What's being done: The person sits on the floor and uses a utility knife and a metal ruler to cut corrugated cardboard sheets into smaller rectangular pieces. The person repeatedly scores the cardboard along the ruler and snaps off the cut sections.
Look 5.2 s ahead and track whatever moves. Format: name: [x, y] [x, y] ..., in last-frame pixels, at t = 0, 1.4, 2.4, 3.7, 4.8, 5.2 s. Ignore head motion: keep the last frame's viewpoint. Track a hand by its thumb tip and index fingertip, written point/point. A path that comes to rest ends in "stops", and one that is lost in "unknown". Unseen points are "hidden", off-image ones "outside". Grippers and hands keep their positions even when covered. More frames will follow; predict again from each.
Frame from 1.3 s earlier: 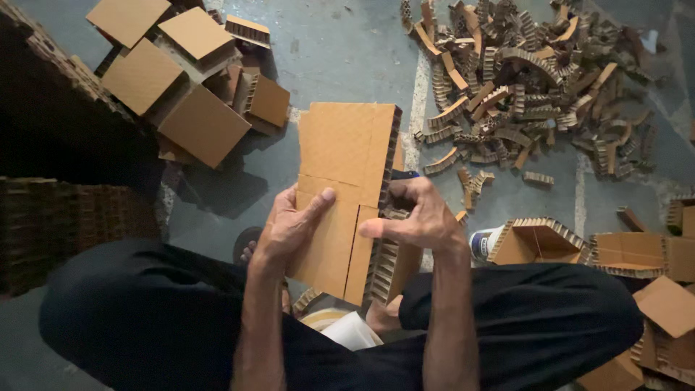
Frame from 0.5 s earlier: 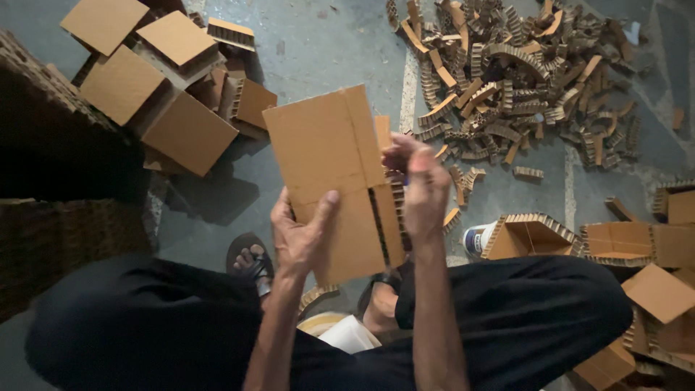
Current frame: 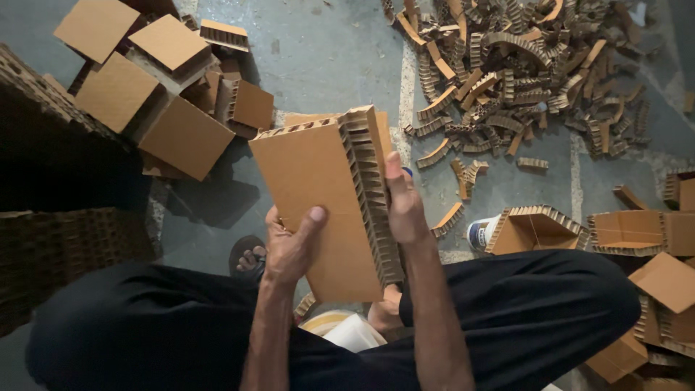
scored rectangular honeycomb cardboard panel: [324, 206] [354, 219] [314, 208] [301, 206] [276, 187] [320, 197]
narrow honeycomb cardboard strip: [358, 147] [420, 155] hidden hidden hidden hidden
narrow honeycomb cardboard strip: hidden hidden hidden [373, 185] [471, 196] [494, 94]
left hand: [319, 211]/[323, 199] [363, 227]/[357, 213] [318, 208]/[315, 202] [287, 214]/[272, 204] [325, 231]/[325, 209] [340, 247]/[344, 220]
right hand: [395, 159]/[355, 174] [456, 124]/[419, 153] [368, 155]/[372, 164] [371, 181]/[387, 186] [521, 166]/[485, 181] [481, 152]/[487, 117]

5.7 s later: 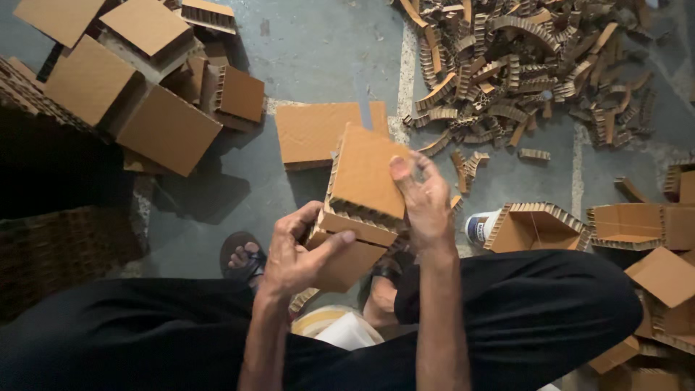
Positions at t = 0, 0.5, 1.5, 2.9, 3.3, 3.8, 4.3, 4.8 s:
scored rectangular honeycomb cardboard panel: [358, 206] [356, 202] [353, 209] [125, 31] stops
black and blue utility knife: [390, 166] [390, 166] [390, 166] [339, 160] [363, 154] [340, 119] [338, 124] [343, 136]
short honeycomb cardboard strip: [356, 228] [352, 221] [534, 167] [498, 189] stops
left hand: [350, 236]/[345, 218] [352, 230]/[334, 222] [349, 238]/[325, 180] [301, 176]/[249, 138] [327, 175]/[322, 104] [317, 163]/[322, 109] [319, 165]/[322, 109] [323, 170]/[324, 110]
right hand: [400, 167]/[402, 156] [368, 204]/[375, 196] [558, 155]/[526, 157] [355, 163]/[356, 145] [366, 167]/[366, 150] [344, 131]/[348, 118] [342, 130]/[344, 117] [340, 123]/[339, 127]

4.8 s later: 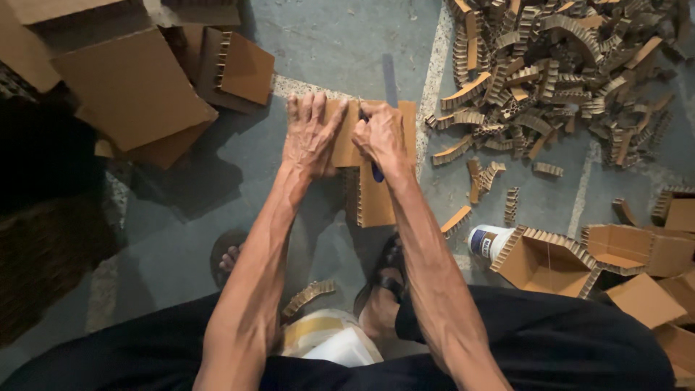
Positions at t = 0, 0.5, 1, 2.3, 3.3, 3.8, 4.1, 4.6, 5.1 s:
black and blue utility knife: [370, 147] [370, 171] [373, 208] [386, 240] stops
metal ruler: [393, 114] [393, 114] [393, 114] [365, 167] stops
left hand: [331, 168]/[343, 99] [331, 171]/[342, 100] [328, 172]/[340, 101] [352, 198]/[352, 113] stops
right hand: [362, 121]/[359, 124] [364, 162]/[366, 146] [360, 198]/[362, 181] [370, 230]/[375, 220] [365, 232]/[372, 216] stops

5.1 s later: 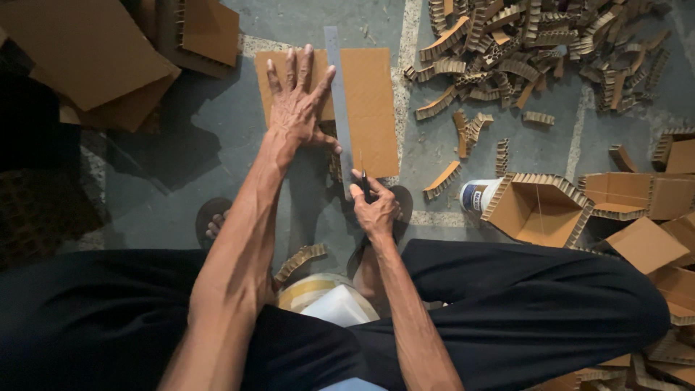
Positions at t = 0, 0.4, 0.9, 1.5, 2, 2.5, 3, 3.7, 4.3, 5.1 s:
black and blue utility knife: [367, 189] [366, 188] [366, 188] [366, 188] [366, 186] [362, 185] [366, 145] [348, 83] [354, 95] [379, 190]
left hand: [336, 155]/[333, 66] [336, 156]/[331, 66] [336, 156]/[332, 66] [336, 155]/[332, 66] [335, 155]/[332, 65] [336, 156]/[329, 67] [335, 150]/[328, 69] [331, 133]/[333, 66] [332, 149]/[335, 73] [340, 157]/[332, 67]
right hand: [353, 188]/[358, 172] [353, 187]/[358, 172] [353, 187]/[358, 171] [353, 187]/[358, 170] [353, 187]/[358, 170] [352, 186]/[355, 169] [359, 146]/[366, 131] [347, 83]/[348, 63] [351, 93]/[350, 70] [373, 193]/[380, 182]

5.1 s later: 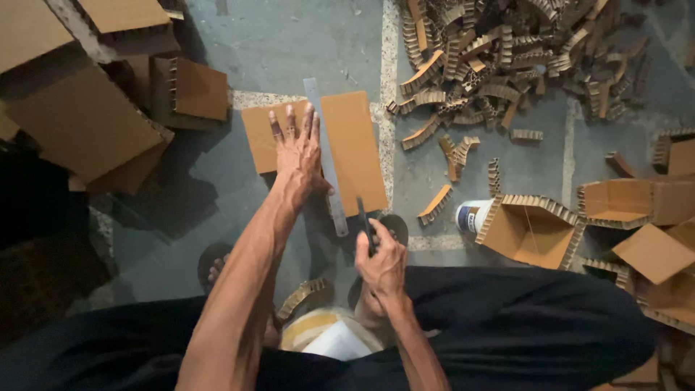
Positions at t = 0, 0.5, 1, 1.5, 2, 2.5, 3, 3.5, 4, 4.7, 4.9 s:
black and blue utility knife: [367, 228] [388, 222] [380, 196] [333, 130] [336, 130] [346, 169] [358, 228] [358, 237] [359, 238] [356, 241] [357, 244]
metal ruler: [327, 159] [352, 156] [364, 145] stops
left hand: [328, 197]/[314, 115] [318, 191]/[302, 108] [306, 176]/[304, 106] [305, 177]/[304, 105] [307, 179]/[305, 107] [306, 175]/[307, 107] [311, 174]/[304, 105] [309, 175]/[303, 106] [303, 180]/[303, 107] [305, 175]/[302, 106] [307, 174]/[303, 104]
right hand: [361, 232]/[368, 220] [368, 221]/[378, 230] [371, 193]/[383, 173] [331, 133]/[336, 115] [333, 127]/[335, 112] [346, 174]/[349, 160] [352, 227]/[353, 211] [353, 239]/[353, 221] [355, 240]/[355, 222] [351, 242]/[350, 222] [351, 244]/[351, 224]

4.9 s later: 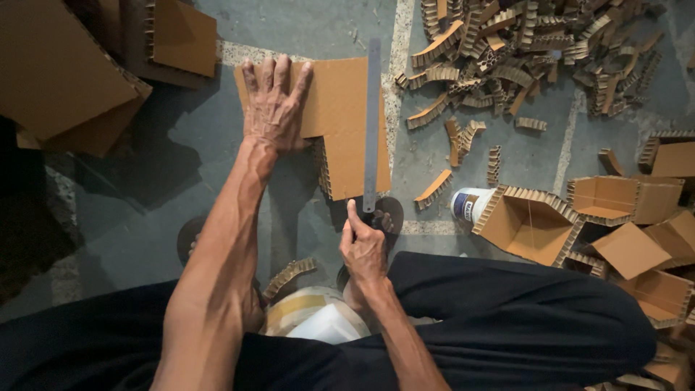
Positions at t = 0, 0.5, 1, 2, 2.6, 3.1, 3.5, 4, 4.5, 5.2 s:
black and blue utility knife: [355, 223] [352, 227] [358, 223] [322, 88] [340, 177] [384, 205] [383, 205] [375, 183] [341, 89] [349, 104]
metal ruler: [371, 126] [371, 126] [371, 126] [371, 126] [371, 126] [374, 121] [394, 100] [361, 111] [354, 100] [354, 100]
left hand: [304, 143]/[306, 62] [306, 145]/[305, 63] [301, 144]/[303, 64] [296, 139]/[290, 61] [297, 133]/[288, 56] [305, 145]/[294, 52] [346, 164]/[251, 119] [323, 222]/[306, 133] [324, 206]/[310, 129] [323, 205]/[311, 133]
right hand: [349, 222]/[350, 202] [346, 222]/[349, 200] [353, 229]/[360, 206] [316, 90]/[320, 86] [345, 184]/[343, 170] [367, 199]/[369, 201] [368, 189]/[364, 189] [372, 165]/[383, 147] [339, 85]/[345, 68] [337, 80]/[334, 73]

